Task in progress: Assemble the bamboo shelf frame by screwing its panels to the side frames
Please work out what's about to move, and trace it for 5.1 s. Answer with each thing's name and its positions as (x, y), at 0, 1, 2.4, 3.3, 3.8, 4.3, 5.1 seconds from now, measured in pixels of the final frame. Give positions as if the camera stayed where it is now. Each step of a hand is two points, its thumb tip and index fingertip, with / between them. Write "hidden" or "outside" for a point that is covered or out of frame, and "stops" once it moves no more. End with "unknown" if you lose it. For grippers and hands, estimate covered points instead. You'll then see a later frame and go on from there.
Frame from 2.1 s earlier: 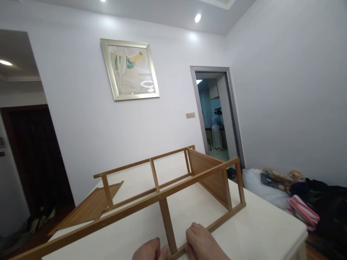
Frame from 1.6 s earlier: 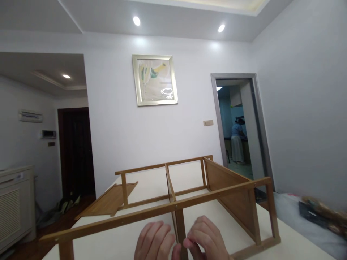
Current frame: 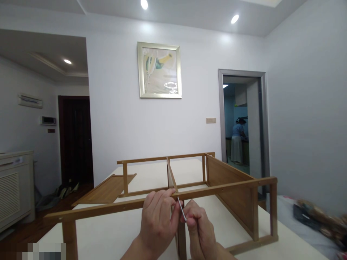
left hand: (174, 200)/(176, 206) (175, 201)/(176, 207) (173, 200)/(178, 201) (174, 202)/(181, 198) (176, 205)/(181, 199) stops
right hand: (194, 221)/(186, 222) (189, 215)/(185, 220) (185, 223)/(181, 197) (176, 214)/(181, 193) (179, 212)/(175, 202) (187, 217)/(171, 217) (188, 215)/(174, 217)

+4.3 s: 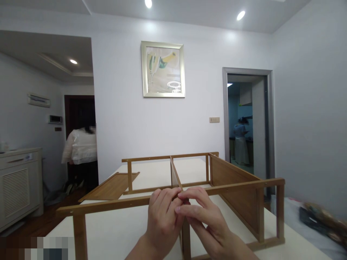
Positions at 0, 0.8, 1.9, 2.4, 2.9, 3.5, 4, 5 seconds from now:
right hand: (193, 215)/(178, 215) (194, 214)/(180, 215) (192, 208)/(188, 211) (197, 216)/(197, 222) (199, 222)/(191, 220) (191, 219)/(187, 213) (187, 216)/(185, 218) (188, 209)/(183, 208)

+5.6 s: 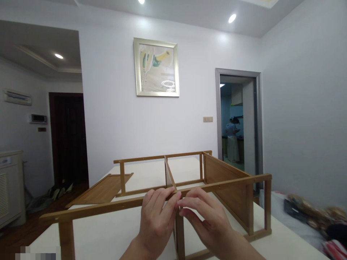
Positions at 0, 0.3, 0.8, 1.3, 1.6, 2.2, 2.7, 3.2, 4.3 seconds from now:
left hand: (174, 200)/(181, 193) (174, 198)/(181, 193) (173, 199)/(175, 197) (173, 200)/(176, 205) (173, 200)/(178, 200) stops
right hand: (187, 209)/(179, 206) (187, 211)/(189, 213) (190, 214)/(189, 214) (187, 216)/(188, 223) (186, 218)/(186, 225) (192, 221)/(179, 209) (188, 212)/(179, 215) (187, 212)/(181, 214) (188, 218)/(178, 211)

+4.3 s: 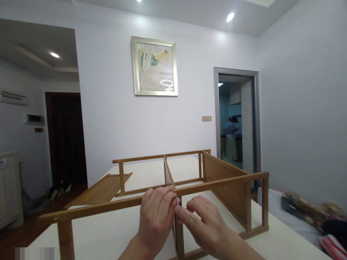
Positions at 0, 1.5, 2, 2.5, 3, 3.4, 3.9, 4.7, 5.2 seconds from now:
bamboo shelf frame: (170, 192) (170, 192) (170, 192) (170, 192) (170, 192) (170, 192) (170, 192) (174, 192) (177, 180)
silver hex key: (177, 202) (178, 202) (176, 203) (170, 203) (178, 244) outside outside outside outside
left hand: (172, 198)/(177, 197) (173, 198)/(178, 194) (172, 197)/(178, 194) (174, 197)/(177, 194) (171, 195)/(175, 193) (164, 219)/(171, 213) outside (148, 255)/(147, 259) (162, 226)/(161, 231)
right hand: (187, 216)/(176, 209) (189, 218)/(173, 214) (185, 217)/(176, 214) (178, 214)/(174, 211) (190, 257)/(188, 241) outside outside (212, 254)/(202, 240) (206, 217)/(199, 215)

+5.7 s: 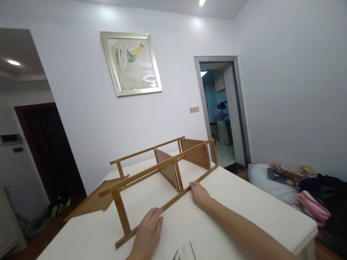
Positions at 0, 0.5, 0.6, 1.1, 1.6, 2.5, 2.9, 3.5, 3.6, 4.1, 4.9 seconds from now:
bamboo shelf frame: (167, 168) (167, 168) (167, 168) (168, 166) (170, 164) (169, 162) (164, 163) (162, 163) (162, 163) (165, 161) (166, 163)
left hand: (159, 216)/(162, 210) (116, 203)/(112, 206) (124, 202)/(123, 205) (143, 207)/(146, 204) (157, 208)/(162, 209) (161, 215)/(162, 227) (171, 217)/(176, 223) (119, 206)/(115, 203) (117, 209)/(111, 205) (129, 205)/(127, 200) (143, 222)/(142, 218)
right hand: (195, 190)/(189, 185) (184, 191)/(183, 182) (183, 194)/(182, 183) (185, 193)/(186, 182) (185, 193)/(183, 185) (182, 202)/(178, 202) (187, 199)/(178, 196) (179, 194)/(177, 198) (177, 199)/(176, 201) (190, 193)/(189, 195) (208, 186)/(207, 187)

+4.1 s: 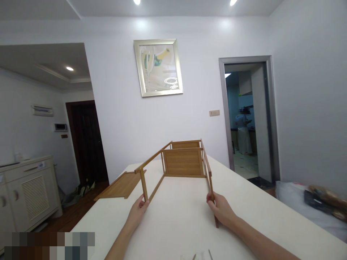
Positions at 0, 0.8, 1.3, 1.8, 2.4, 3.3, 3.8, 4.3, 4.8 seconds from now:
loose bamboo shelf panel: (121, 186) (121, 186) (121, 186) (121, 186) (121, 186) (121, 186) (121, 186) (124, 191) (130, 200)
left hand: (149, 198)/(146, 194) (161, 218)/(160, 214) (160, 222)/(161, 217) (159, 217)/(158, 215) (155, 221)/(157, 213) (149, 199)/(153, 206) (133, 195)/(131, 193) (137, 197)/(137, 199) (150, 209)/(152, 209)
right hand: (210, 200)/(208, 201) (230, 196)/(228, 197) (229, 196)/(227, 198) (224, 195)/(222, 195) (218, 193)/(217, 192) (219, 194)/(222, 200) (222, 204)/(232, 213) unknown

